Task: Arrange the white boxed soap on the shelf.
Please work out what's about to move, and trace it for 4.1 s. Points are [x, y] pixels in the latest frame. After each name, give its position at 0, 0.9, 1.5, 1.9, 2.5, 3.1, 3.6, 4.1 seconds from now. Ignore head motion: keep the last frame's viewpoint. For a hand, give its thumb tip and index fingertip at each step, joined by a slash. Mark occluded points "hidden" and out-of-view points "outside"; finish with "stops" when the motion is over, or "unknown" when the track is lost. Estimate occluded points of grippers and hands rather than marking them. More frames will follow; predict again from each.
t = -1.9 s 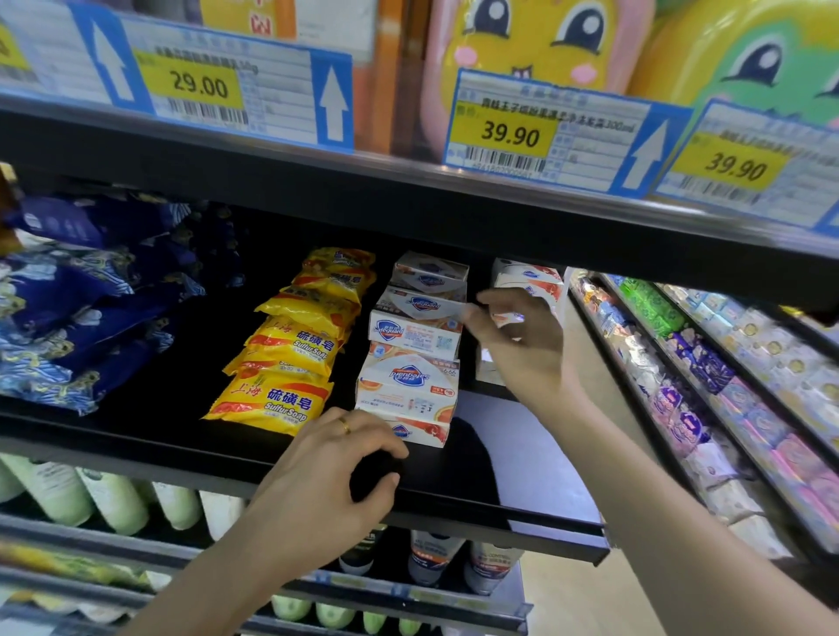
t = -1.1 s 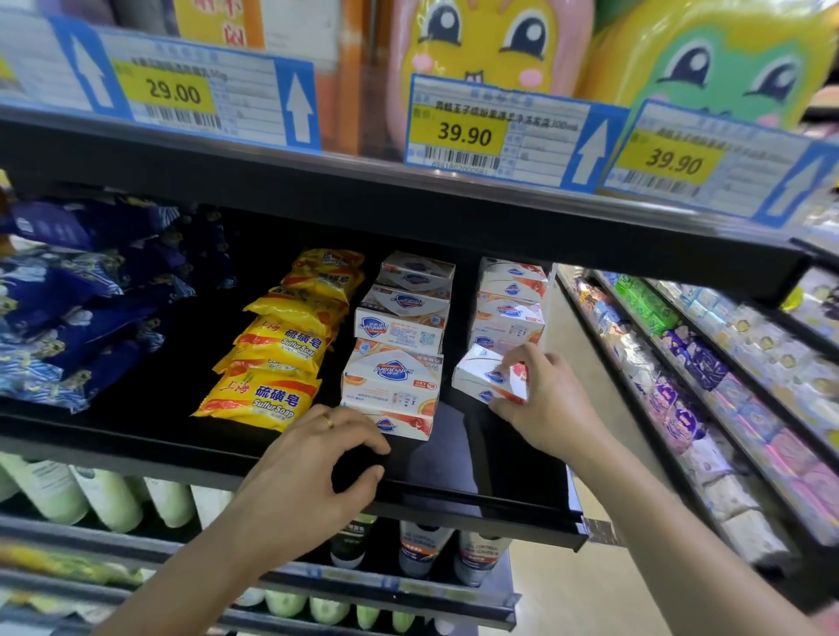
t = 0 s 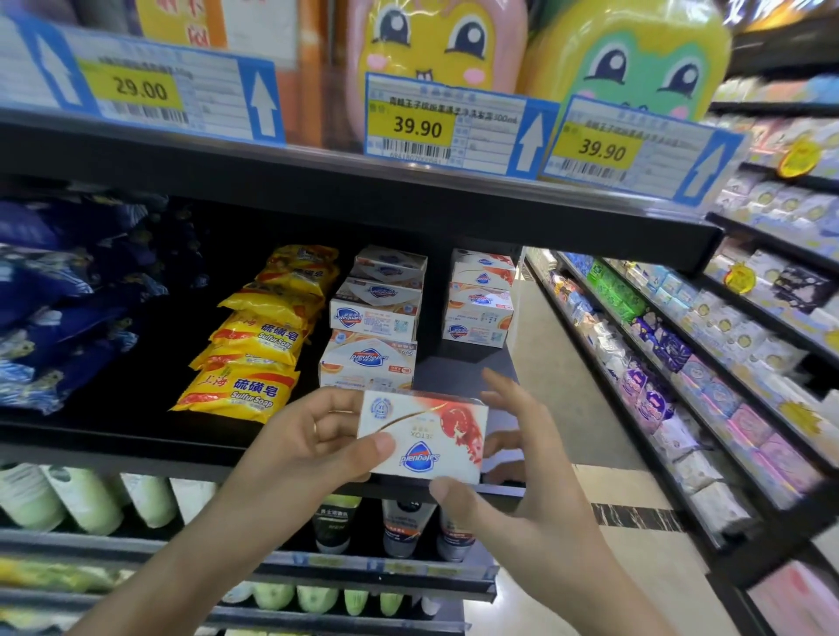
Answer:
white soap box with red pomegranate print: [422, 437] [401, 438] [386, 445] [383, 431] [386, 431] [391, 405] [375, 337] [369, 339]
left hand: [385, 448]/[380, 408] [312, 457]/[338, 414] [347, 446]/[358, 418] [343, 461]/[345, 402] [338, 465]/[346, 393] [332, 455]/[347, 412] [354, 462]/[376, 434] [362, 455]/[374, 431]
right hand: [437, 489]/[483, 376] [430, 469]/[439, 397] [413, 505]/[423, 400] [430, 417]/[409, 457] [425, 433]/[415, 412] [423, 462]/[433, 381] [406, 352]/[429, 313] [455, 319]/[465, 310]

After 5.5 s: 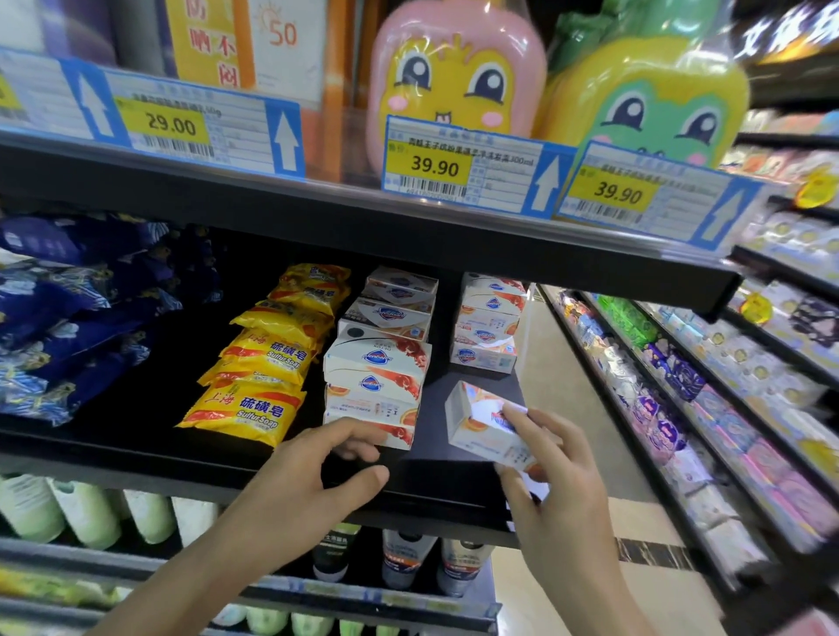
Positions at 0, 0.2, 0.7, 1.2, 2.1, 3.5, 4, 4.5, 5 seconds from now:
white soap box with orange grapefruit print: [490, 425] [472, 445] [461, 473] [470, 479] [403, 478] [411, 480] [415, 480] [416, 468] [403, 468]
left hand: [381, 475]/[386, 439] [414, 491]/[407, 418] [445, 510]/[427, 430] [417, 524]/[430, 420] [341, 423]/[373, 451] [370, 489]/[374, 428] [372, 495]/[379, 431] [363, 507]/[366, 407] [362, 459]/[368, 421]
right hand: [506, 474]/[502, 413] [497, 497]/[486, 429] [463, 537]/[494, 431] [483, 501]/[497, 442] [426, 511]/[436, 457] [442, 542]/[452, 418] [459, 441]/[430, 474] [439, 455]/[426, 458] [426, 502]/[435, 431]

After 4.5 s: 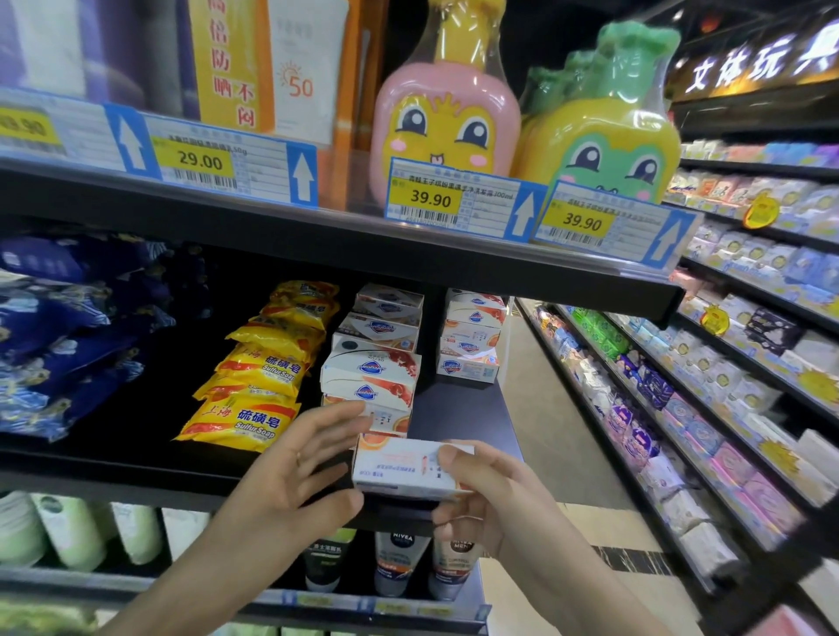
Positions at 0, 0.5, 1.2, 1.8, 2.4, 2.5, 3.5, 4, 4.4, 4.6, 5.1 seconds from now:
white soap box with orange grapefruit print: [412, 468] [400, 469] [423, 434] [440, 329] [389, 301] stops
white soap box with orange grapefruit print: [468, 363] [468, 363] [468, 363] [468, 363] [468, 363] [468, 363] [477, 387] [453, 452] [431, 472] [426, 468] [417, 467]
left hand: [365, 504]/[365, 412] [363, 460]/[364, 428] [335, 421]/[357, 408] [369, 471]/[383, 449] [366, 478]/[378, 452] [366, 479]/[379, 451] [364, 479]/[375, 457] [403, 504]/[402, 418] [407, 520]/[401, 425] [404, 508]/[397, 419] [383, 501]/[389, 411]
right hand: [434, 453]/[420, 459] [425, 494]/[430, 432] [446, 473]/[451, 413] [456, 341]/[458, 315] [405, 303]/[407, 290] [442, 298]/[437, 297] [482, 413]/[499, 369] [471, 502]/[481, 428] [452, 513]/[464, 437] [445, 514]/[480, 410] [448, 444]/[431, 468]

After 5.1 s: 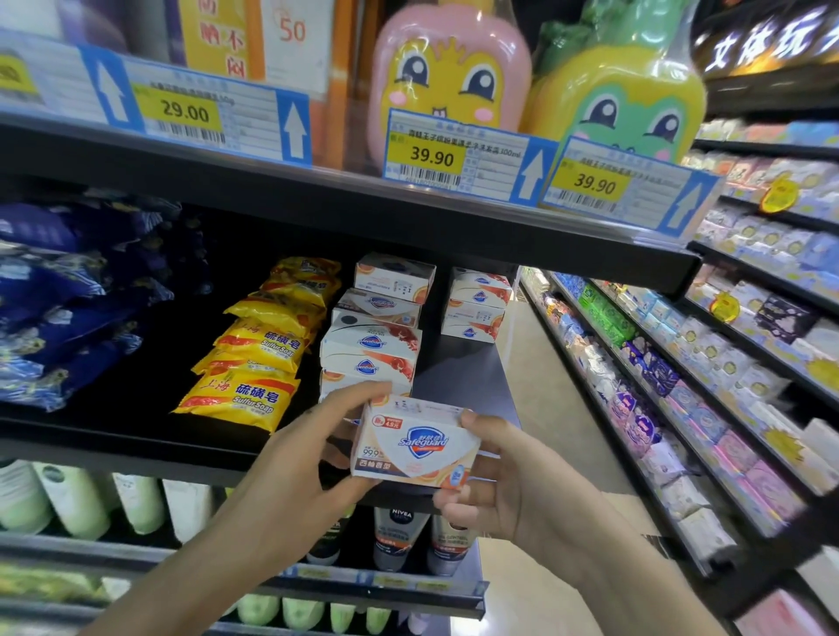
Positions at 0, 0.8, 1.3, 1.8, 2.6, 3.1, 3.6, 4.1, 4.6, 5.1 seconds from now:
white soap box with orange grapefruit print: [416, 443] [418, 437] [413, 443] [415, 433] [431, 428] [407, 449] [412, 447] [413, 436] [404, 433] [416, 334]
left hand: [381, 476]/[387, 386] [357, 395]/[366, 433] [396, 442]/[405, 434] [392, 446]/[398, 408] [347, 461]/[378, 388] [405, 439]/[400, 435] [392, 447]/[400, 425] [389, 464]/[392, 408] [387, 441]/[384, 398] [325, 421]/[354, 402]
right hand: [448, 420]/[430, 444] [453, 470]/[454, 415] [445, 492]/[445, 418] [456, 422]/[452, 404] [465, 414]/[435, 429] [443, 479]/[438, 416] [449, 487]/[446, 410] [454, 418]/[438, 443] [416, 496]/[434, 382] [437, 370]/[443, 317]

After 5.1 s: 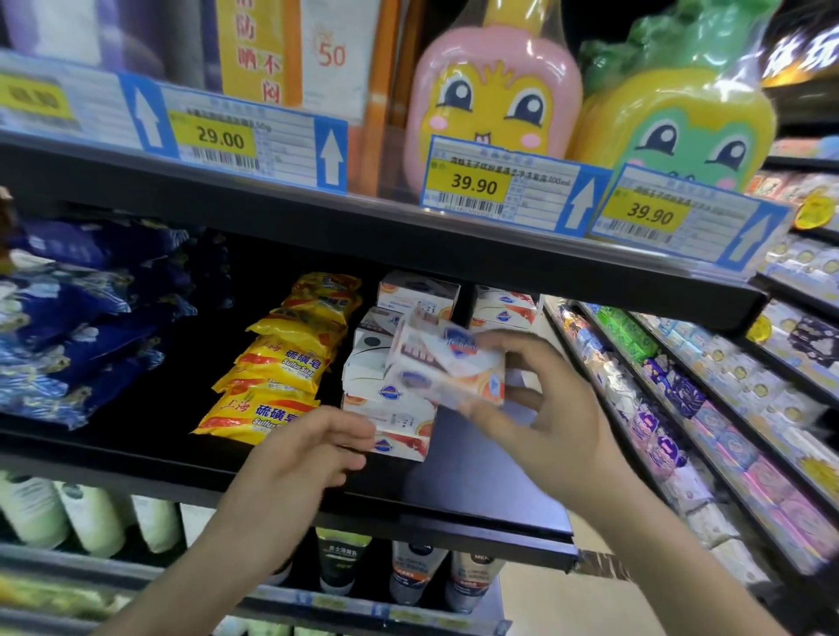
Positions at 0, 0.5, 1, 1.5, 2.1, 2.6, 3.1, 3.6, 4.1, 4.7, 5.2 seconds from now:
white soap box with orange grapefruit print: [446, 363] [402, 318] [422, 311] stops
white soap box with red pomegranate print: [498, 324] [498, 324] [498, 324] [489, 339] [510, 349] [500, 457] [457, 473] [452, 475] [438, 472] [442, 462] [442, 465]
left hand: [346, 450]/[378, 431] [380, 492]/[403, 454] [385, 484]/[398, 466] [386, 483]/[396, 465] [386, 486]/[398, 466] [444, 495]/[437, 428] [409, 481]/[417, 456] [413, 508]/[416, 454] [384, 506]/[402, 440] [419, 448]/[412, 450] [417, 470]/[418, 434]
right hand: [466, 400]/[473, 344] [427, 330]/[434, 303] [517, 339]/[522, 317] [511, 337]/[510, 318] [522, 377]/[520, 343] [507, 499]/[504, 450] [497, 543]/[513, 449] [499, 454]/[458, 471] [467, 488]/[453, 451] [471, 526]/[468, 439] [470, 526]/[469, 431]

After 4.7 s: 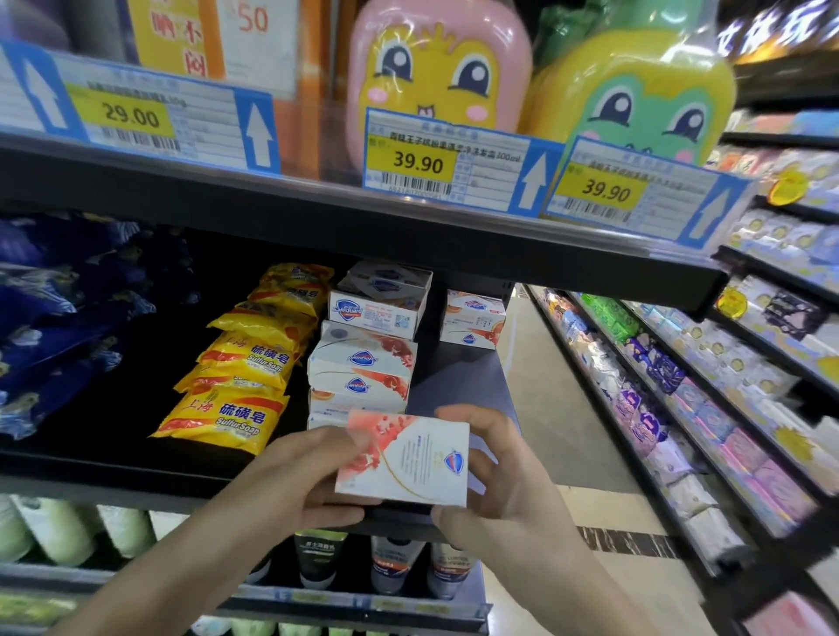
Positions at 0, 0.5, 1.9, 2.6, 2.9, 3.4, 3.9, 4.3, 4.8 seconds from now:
white soap box with red pomegranate print: [404, 458] [404, 462] [397, 460] [378, 327] [373, 332] stops
white soap box with orange grapefruit print: [475, 309] [475, 309] [475, 309] [475, 309] [475, 309] [466, 308] [470, 315] [479, 421] [434, 516]
left hand: [385, 443]/[382, 444] [381, 465]/[387, 428] [371, 461]/[376, 439] [370, 499]/[381, 466] [375, 490]/[372, 463] [375, 489]/[369, 466] [376, 485]/[367, 464] [367, 445]/[378, 460] [429, 510]/[416, 476]
right hand: [439, 519]/[434, 431] [437, 520]/[435, 423] [420, 521]/[431, 430] [401, 358]/[404, 313] [442, 324]/[450, 302] [472, 336]/[473, 310] [475, 340]/[489, 298] [481, 463]/[498, 389] [452, 558]/[450, 456]

